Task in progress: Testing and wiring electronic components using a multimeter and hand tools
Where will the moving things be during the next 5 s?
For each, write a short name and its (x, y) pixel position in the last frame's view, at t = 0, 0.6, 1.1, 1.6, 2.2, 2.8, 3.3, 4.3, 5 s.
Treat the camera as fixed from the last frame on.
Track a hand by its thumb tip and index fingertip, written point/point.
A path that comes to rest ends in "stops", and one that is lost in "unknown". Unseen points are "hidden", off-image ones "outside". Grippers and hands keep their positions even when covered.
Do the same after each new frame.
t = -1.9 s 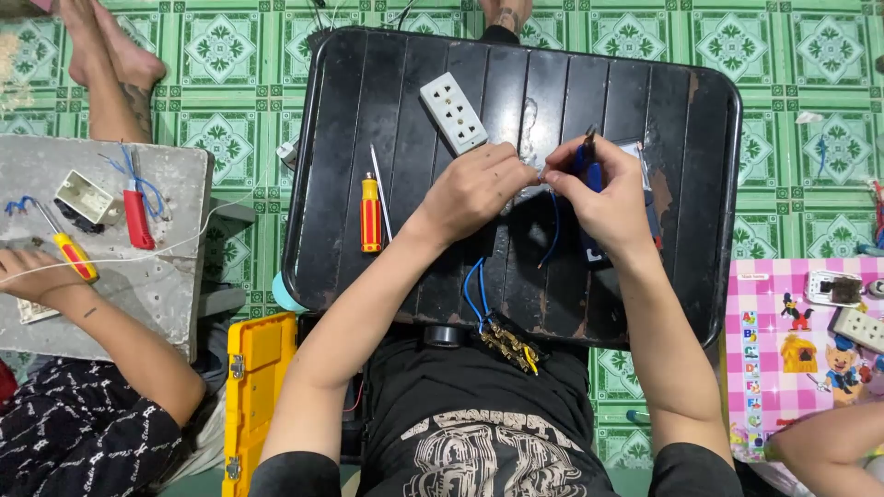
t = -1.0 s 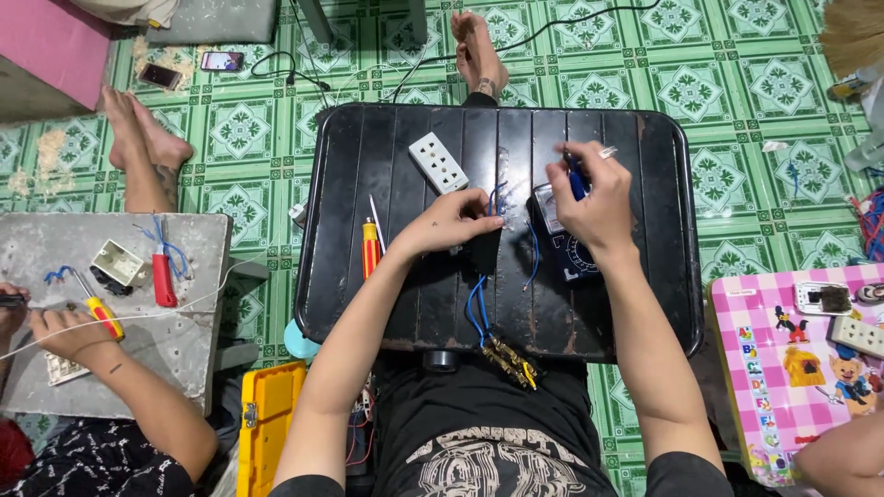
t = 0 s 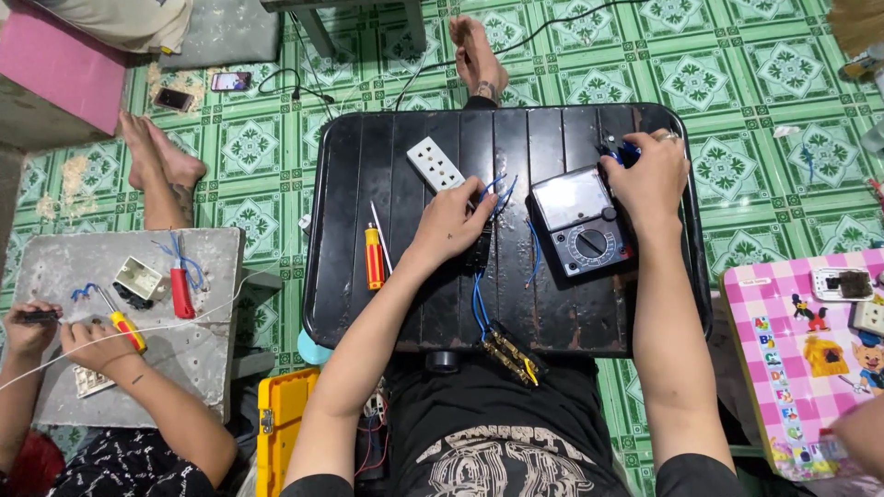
blue-handled wire cutters: (622, 152) (614, 157) (608, 173) stops
red and yellow screwdriver: (374, 253) (374, 253) (374, 253) (374, 253) (373, 258) (448, 226) (499, 198) (494, 162) (480, 156)
black circuit breaker with blue wires: (478, 248) (476, 243) (476, 224) (483, 231) hidden hidden hidden (506, 221) (506, 221)
black socket base with brass contacts: (512, 355) (512, 355) (493, 348) (469, 360) stops
left hand: (492, 198)/(482, 205) (476, 181)/(480, 196) (464, 174)/(468, 184) (481, 193)/(474, 195) (487, 194)/(471, 198) (491, 215)/(456, 190) (507, 209)/(482, 163) (464, 164)/(438, 135) (454, 159)/(431, 133)
right hand: (608, 162)/(626, 144) (599, 164)/(614, 152) (607, 145)/(598, 137) (366, 254)/(355, 261) (380, 233)/(366, 240) (442, 224)/(430, 193) (507, 196)/(524, 178) (567, 172)/(553, 146) (551, 175)/(526, 156)

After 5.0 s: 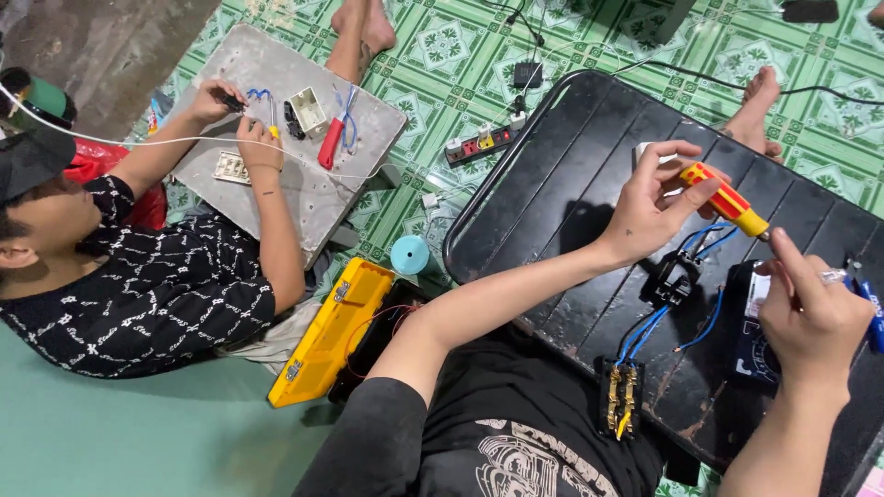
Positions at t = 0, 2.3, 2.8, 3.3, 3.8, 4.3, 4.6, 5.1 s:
red and yellow screwdriver: (729, 203) hidden hidden (865, 273) outside outside outside outside
roll of black electrical tape: hidden hidden hidden (538, 348) (520, 364) (712, 230) (755, 236) (758, 269)
left hand: (710, 192)/(698, 152) (555, 345)/(539, 344) (557, 373)/(551, 358) (548, 357)/(536, 354) (545, 385)/(554, 376) (734, 271)/(740, 246) (778, 278)/(784, 262) (786, 321)/(833, 288)

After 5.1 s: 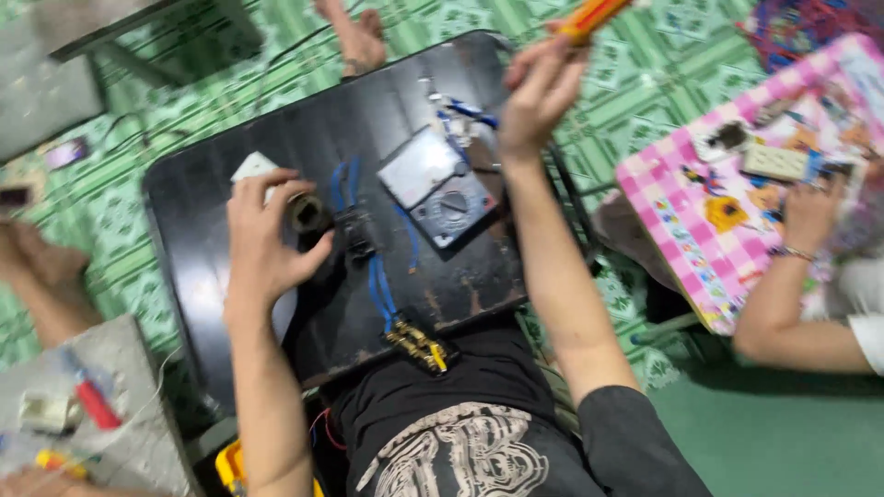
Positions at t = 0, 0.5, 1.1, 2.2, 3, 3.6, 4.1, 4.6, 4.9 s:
red and yellow screwdriver: (588, 18) (445, 14) (418, 51) (386, 138) (388, 130) (381, 153) (341, 167) (330, 134) (326, 149)
roll of black electrical tape: (305, 213) (284, 226) stops
black circuit breaker with blue wires: (356, 235) (356, 235) (356, 235) hidden (338, 210) stops
black socket base with brass contacts: (420, 347) (391, 336) (386, 298) (385, 303) (385, 303) (385, 303) (385, 303) (357, 305) (323, 319)
left hand: (330, 239)/(314, 197) (387, 358)/(397, 313) (390, 330)/(380, 269) (347, 184)/(329, 175) (345, 228)/(327, 194) (353, 233)/(329, 183) (350, 226)/(334, 187) (330, 229)/(338, 194) (325, 228)/(342, 193)
right hand: (558, 44)/(547, 19) (429, 50)/(444, 26) (426, 92)/(414, 50) (415, 121)/(404, 126) (355, 155)/(364, 132) (342, 180)/(350, 155) (317, 191)/(310, 167) (324, 164)/(312, 147) (318, 179)/(312, 149)

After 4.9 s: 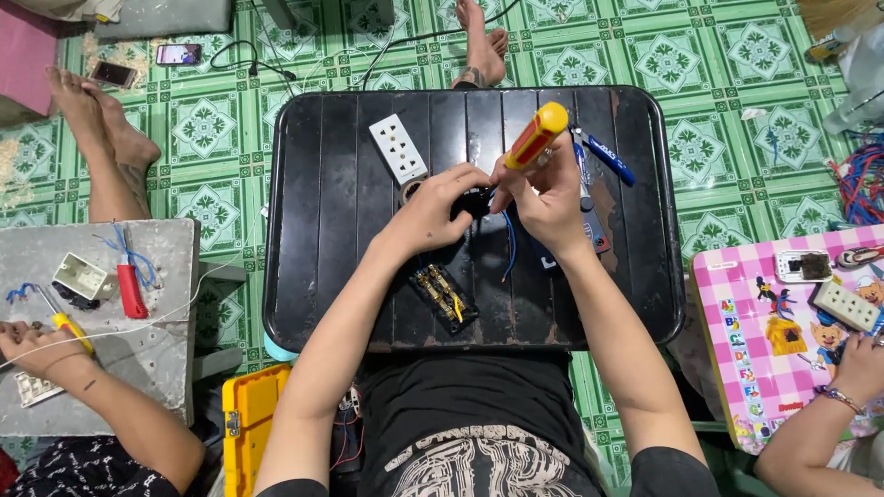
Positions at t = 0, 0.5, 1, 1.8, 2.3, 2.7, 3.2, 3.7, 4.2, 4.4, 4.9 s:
red and yellow screwdriver: (532, 144) (537, 134) (522, 142) (515, 137) (504, 136) (506, 133) (523, 124) (498, 125) (500, 132) (505, 129) (513, 118)
left hand: (457, 211)/(493, 186) (485, 200)/(492, 190) (492, 198)/(483, 194) (498, 196)/(491, 191) (496, 193)/(494, 192) (496, 193)/(494, 184) (486, 186)/(499, 183) (498, 198)/(487, 185) (498, 197)/(488, 185) (490, 226)/(486, 178) (472, 225)/(483, 187)
right hand: (510, 166)/(518, 138) (510, 161)/(512, 139) (507, 164)/(506, 140) (481, 174)/(492, 157) (483, 175)/(489, 166) (481, 176)/(487, 159) (485, 170)/(484, 155) (483, 176)/(480, 158) (479, 180)/(479, 166) (487, 174)/(484, 163) (487, 168)/(484, 154)

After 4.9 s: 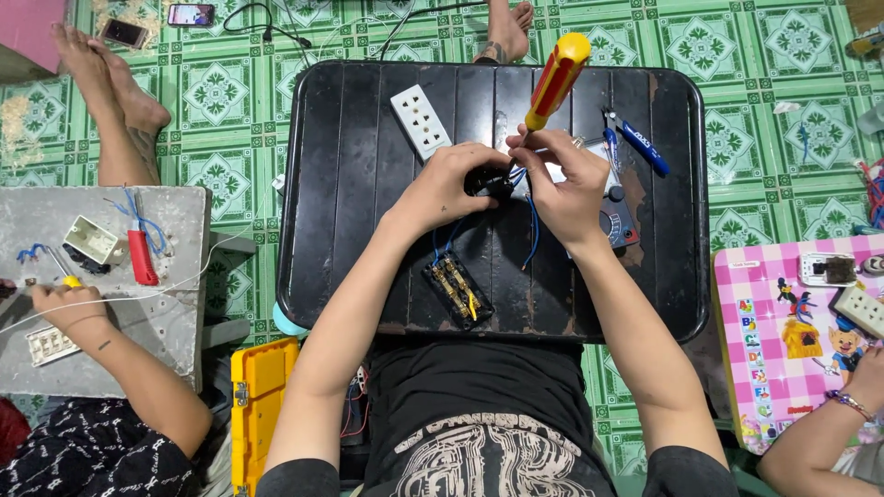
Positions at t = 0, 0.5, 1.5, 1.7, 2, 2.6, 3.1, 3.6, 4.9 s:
red and yellow screwdriver: (552, 88) (541, 115) (540, 100) (535, 94) (563, 81) (551, 99) (557, 103) (530, 100) (550, 108)
left hand: (495, 204)/(510, 164) (493, 205)/(507, 169) (508, 167)/(502, 157) (515, 173)/(498, 155) (429, 302)/(432, 274) (363, 239)/(377, 203) (381, 32)/(380, 21) (369, 56)/(371, 49) (485, 175)/(480, 134)
right hand: (518, 142)/(517, 127) (506, 152)/(511, 139) (504, 146)/(500, 125) (503, 144)/(505, 120) (513, 137)/(516, 111) (511, 131)/(508, 107) (511, 112)/(504, 91) (502, 116)/(498, 100) (489, 130)/(494, 111)

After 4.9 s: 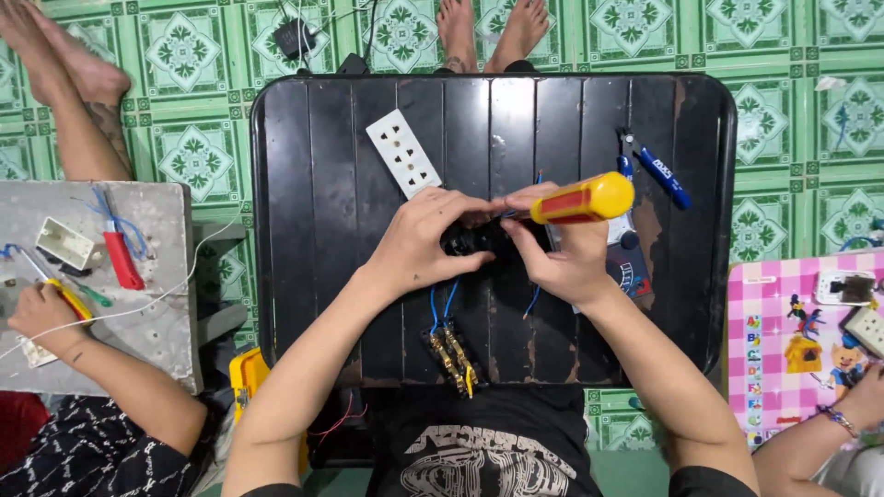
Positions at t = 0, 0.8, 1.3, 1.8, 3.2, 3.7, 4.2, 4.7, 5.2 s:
red and yellow screwdriver: (573, 203) (546, 223) (592, 163) (431, 228) (525, 218) (524, 228) (510, 250) (522, 257) (527, 242)
black circuit breaker with blue wires: (475, 236) (463, 231) (467, 234) (466, 244) (460, 233) (457, 233) (457, 233) (469, 240) (465, 240)
left hand: (491, 252)/(489, 210) (486, 249)/(489, 213) (488, 253)/(488, 215) (472, 270)/(447, 176) (472, 256)/(471, 223) (466, 253)/(466, 224) (469, 259)/(472, 213) (482, 253)/(501, 208) (483, 249)/(497, 212)
right hand: (499, 215)/(506, 201) (493, 224)/(499, 211) (517, 208)/(516, 184) (523, 213)/(499, 213) (478, 247)/(473, 242) (477, 243)/(466, 240) (476, 250)/(469, 253) (471, 249)/(474, 244) (473, 246)/(462, 231)

